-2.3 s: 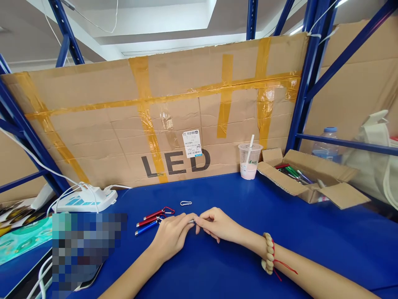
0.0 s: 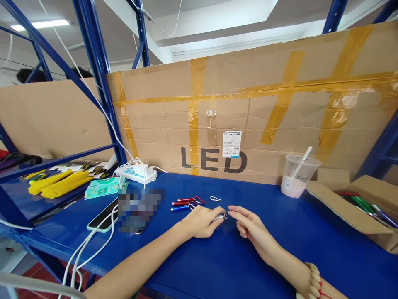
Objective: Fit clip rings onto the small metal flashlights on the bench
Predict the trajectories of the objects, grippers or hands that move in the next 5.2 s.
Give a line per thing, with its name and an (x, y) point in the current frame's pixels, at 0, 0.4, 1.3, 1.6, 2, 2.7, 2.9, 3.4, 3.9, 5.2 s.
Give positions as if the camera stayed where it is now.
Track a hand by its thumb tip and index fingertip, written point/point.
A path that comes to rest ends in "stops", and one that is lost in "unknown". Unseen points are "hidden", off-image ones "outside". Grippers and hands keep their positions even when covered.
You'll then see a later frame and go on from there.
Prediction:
right hand: (228, 210)/(225, 208) (227, 209)/(226, 207) (234, 210)/(228, 203) (240, 203)/(243, 213) (237, 206)/(251, 224) (238, 202)/(252, 224) (238, 202)/(250, 223) (233, 204)/(234, 212) (233, 205)/(233, 209) (226, 219)/(218, 218)

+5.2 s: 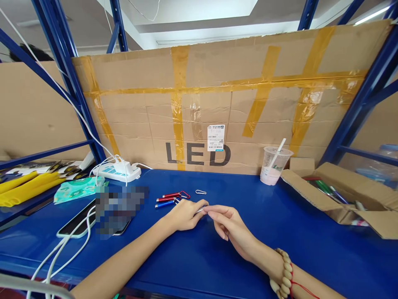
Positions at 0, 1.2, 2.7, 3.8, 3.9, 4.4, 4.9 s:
small silver metal flashlight with ring: (201, 210) (200, 210) (203, 204) (205, 208) (203, 207) (193, 198) (186, 195)
left hand: (205, 211)/(207, 209) (204, 212)/(205, 209) (205, 208)/(208, 202) (207, 213)/(208, 206) (206, 211)/(207, 203) (197, 200)/(198, 195) (188, 197)/(190, 193)
right hand: (207, 211)/(200, 211) (204, 211)/(201, 210) (215, 207)/(213, 205) (211, 215)/(210, 213) (212, 213)/(210, 209) (216, 213)/(217, 203) (221, 206)/(219, 196)

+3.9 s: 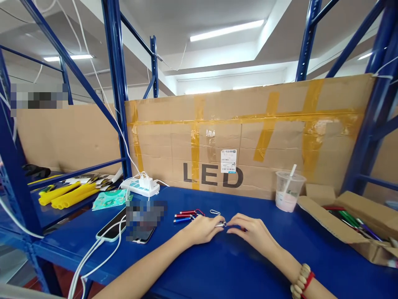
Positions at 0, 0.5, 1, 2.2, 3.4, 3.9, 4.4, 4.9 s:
small silver metal flashlight with ring: (220, 224) (210, 216) (203, 212) hidden hidden hidden hidden hidden
left hand: (222, 228)/(223, 222) (213, 218)/(214, 213) (206, 214)/(206, 210) (197, 173)/(205, 171) (144, 166)/(152, 164) (143, 175)/(150, 171) (145, 175)/(153, 172) (161, 178)/(165, 176)
right hand: (228, 230)/(227, 228) (232, 232)/(233, 222) (237, 226)/(234, 216) (188, 162)/(190, 147) (231, 152)/(226, 126) (223, 163)/(214, 135) (226, 165)/(224, 146) (222, 176)/(224, 167)

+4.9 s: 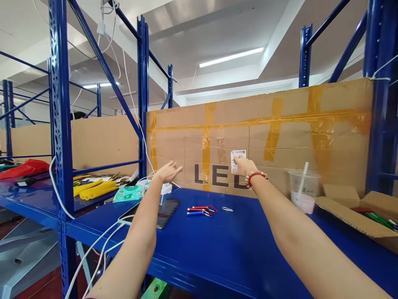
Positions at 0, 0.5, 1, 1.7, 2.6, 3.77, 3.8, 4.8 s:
small silver metal flashlight with ring: hidden (212, 189) (219, 202) (222, 208) (222, 214) (222, 209) stops
left hand: (176, 173)/(180, 171) (212, 192)/(215, 188) (221, 202)/(222, 201) (223, 209)/(224, 214) (225, 216)/(226, 218) (225, 209)/(227, 211) stops
right hand: (233, 172)/(235, 165) (227, 192)/(228, 194) (225, 206)/(227, 205) (226, 205)/(228, 208) (224, 215)/(229, 217) (225, 206)/(229, 218) stops

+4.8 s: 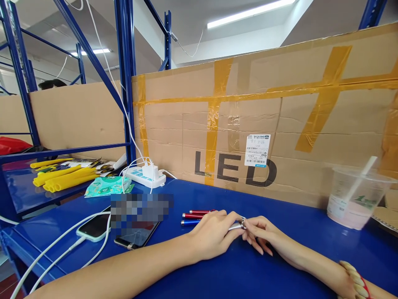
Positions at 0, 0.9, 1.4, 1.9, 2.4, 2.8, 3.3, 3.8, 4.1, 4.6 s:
left hand: (242, 231)/(241, 226) (243, 229)/(240, 228) (242, 228)/(248, 226) (238, 223)/(243, 228) (239, 229)/(244, 231) (241, 229)/(247, 226) (237, 224)/(243, 223) stops
right hand: (241, 220)/(244, 241) (243, 217)/(245, 238) (245, 221)/(248, 239) (243, 219)/(245, 237) (242, 224)/(252, 247) (243, 220)/(250, 244) (242, 216)/(248, 239) (240, 216)/(246, 233) stops

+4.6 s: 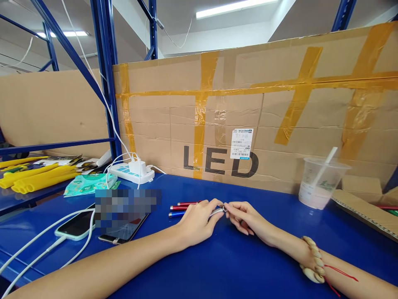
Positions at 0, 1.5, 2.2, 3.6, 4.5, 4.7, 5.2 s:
small silver metal flashlight with ring: (217, 210) (217, 201) (218, 206) (216, 211) (218, 212) (218, 215) (217, 219)
left hand: (221, 212)/(224, 210) (217, 203)/(221, 204) (222, 208)/(221, 214) (222, 212)/(214, 216) (221, 213)/(216, 218) (223, 215)/(219, 220) (224, 221)/(222, 224)
right hand: (225, 203)/(228, 218) (225, 205)/(222, 202) (226, 209)/(224, 209) (224, 209)/(224, 214) (223, 212)/(226, 220) (225, 213)/(228, 226) (223, 216)/(231, 234)

